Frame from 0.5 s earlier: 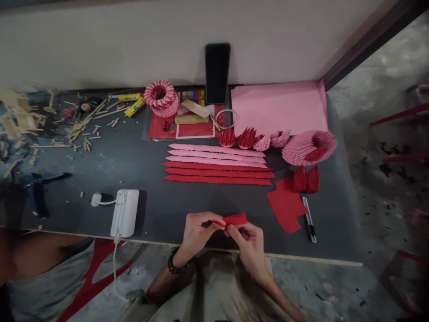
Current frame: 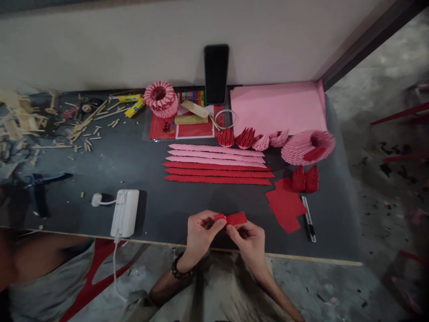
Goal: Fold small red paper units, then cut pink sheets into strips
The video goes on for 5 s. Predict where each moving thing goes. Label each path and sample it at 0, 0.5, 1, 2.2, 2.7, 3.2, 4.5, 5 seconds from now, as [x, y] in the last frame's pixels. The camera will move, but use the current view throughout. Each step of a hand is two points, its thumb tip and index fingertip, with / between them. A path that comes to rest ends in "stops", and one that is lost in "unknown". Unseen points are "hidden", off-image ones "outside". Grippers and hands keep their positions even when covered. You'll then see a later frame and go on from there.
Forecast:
left hand: [226, 218]/[224, 219] [230, 221]/[226, 210] [235, 225]/[230, 233] [223, 223]/[226, 223] [222, 226]/[229, 227] [226, 217]/[223, 222] [226, 213]/[226, 217] [226, 214]/[226, 218]
right hand: [228, 225]/[228, 231] [228, 219]/[226, 226] [246, 231]/[234, 232] [231, 220]/[234, 219] [234, 225]/[231, 226] [234, 230]/[235, 212] [233, 223]/[229, 220] [236, 228]/[225, 224]

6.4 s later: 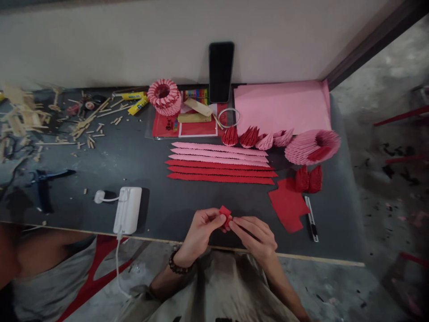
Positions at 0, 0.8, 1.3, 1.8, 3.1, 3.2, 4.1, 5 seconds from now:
small red paper piece: [226, 216] [228, 217] [232, 219] [232, 222] [232, 218] [232, 218] [234, 221] [232, 223]
left hand: [228, 215]/[230, 221] [228, 214]/[230, 216] [231, 219]/[233, 219] [231, 220]/[234, 223] stops
right hand: [236, 226]/[232, 224] [231, 225]/[231, 225] [238, 221]/[237, 220] [241, 229]/[234, 227] [233, 217]/[232, 217] [232, 217]/[232, 217] [237, 223]/[237, 218] [239, 230]/[233, 227]

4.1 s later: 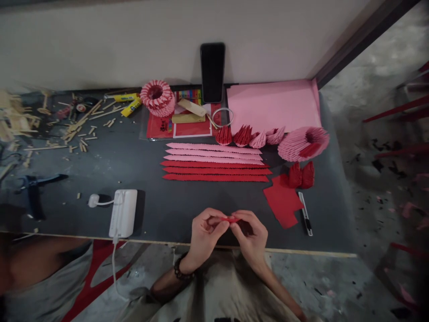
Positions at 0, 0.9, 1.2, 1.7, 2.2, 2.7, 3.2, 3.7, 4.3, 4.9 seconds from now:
small red paper piece: [230, 219] [228, 221] [230, 222] [233, 219] [250, 213] [253, 209] [246, 208] stops
long strip of interlocked red paper units: [216, 178] [216, 178] [216, 178] [216, 178] [211, 184] [196, 192] [195, 194] stops
left hand: [229, 221]/[226, 220] [227, 221]/[230, 218] [228, 219]/[230, 220] [225, 218]/[237, 216] [225, 206]/[231, 189] [238, 204]/[245, 194] [239, 207]/[245, 206] [239, 206]/[244, 207] [238, 209]/[246, 206] [240, 207]/[248, 202]
right hand: [233, 221]/[233, 217] [235, 228]/[229, 225] [233, 221]/[231, 220] [238, 220]/[231, 214] [250, 213]/[251, 211] [253, 210]/[253, 209] [253, 211]/[249, 207] [253, 210]/[244, 206] [252, 211]/[252, 207] [250, 209]/[250, 207]

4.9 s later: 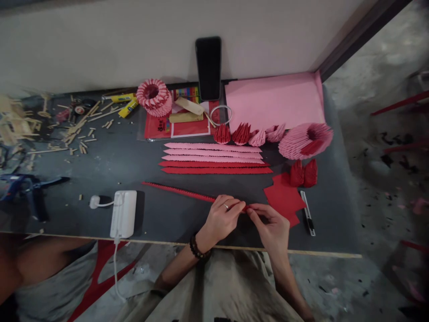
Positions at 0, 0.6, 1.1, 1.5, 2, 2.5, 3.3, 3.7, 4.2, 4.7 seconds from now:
long strip of interlocked red paper units: [196, 196] [204, 188] [207, 184] stops
small red paper piece: hidden [285, 203] [242, 217] [234, 215] [233, 213] [235, 213] [240, 213] [221, 212] [229, 220] [230, 215]
left hand: [240, 208]/[248, 202] [236, 212]/[235, 190] [232, 220]/[241, 216] [224, 217]/[224, 218] [225, 216]/[221, 216] [225, 214]/[226, 210] [229, 217]/[227, 220] [213, 217]/[208, 221] [218, 224]/[226, 223] [221, 212]/[221, 213]
right hand: [250, 209]/[250, 207] [280, 206]/[285, 201] [254, 223]/[251, 214] [248, 222]/[247, 219] [243, 215]/[248, 214] [246, 211]/[254, 207] [231, 216]/[241, 201] [262, 210]/[269, 202] [227, 220]/[226, 225] [227, 219]/[226, 223]

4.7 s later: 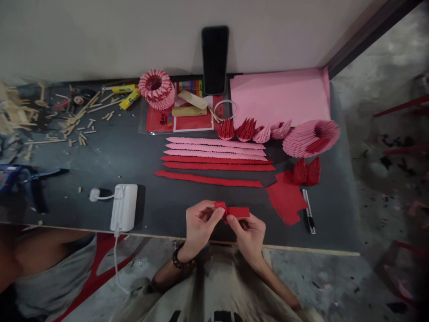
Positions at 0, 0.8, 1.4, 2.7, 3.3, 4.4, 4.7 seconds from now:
small red paper piece: [232, 211] [232, 210] [235, 216] [230, 218] [234, 220] [229, 209] [228, 211]
left hand: [223, 207]/[222, 209] [231, 209]/[229, 214] [239, 222]/[236, 226] [223, 218]/[229, 222] [228, 226]/[238, 217] [228, 210]/[230, 206] [231, 211]/[232, 212]
right hand: [228, 215]/[227, 219] [231, 215]/[230, 217] [241, 220]/[240, 220] [233, 218]/[232, 218] [235, 219]/[235, 220] [235, 213]/[234, 216] [236, 215]/[236, 210]

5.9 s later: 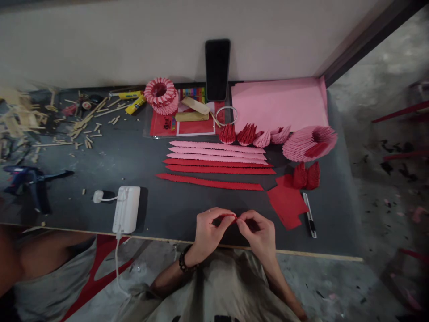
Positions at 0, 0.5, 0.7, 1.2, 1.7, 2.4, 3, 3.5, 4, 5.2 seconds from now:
left hand: [234, 216]/[235, 215] [234, 218]/[235, 219] [234, 217]/[234, 218] [232, 214]/[234, 218] [232, 222]/[230, 225] [229, 216]/[230, 218] [233, 221]/[233, 222] [230, 218]/[233, 221] [231, 219]/[233, 214] [226, 212]/[227, 215]

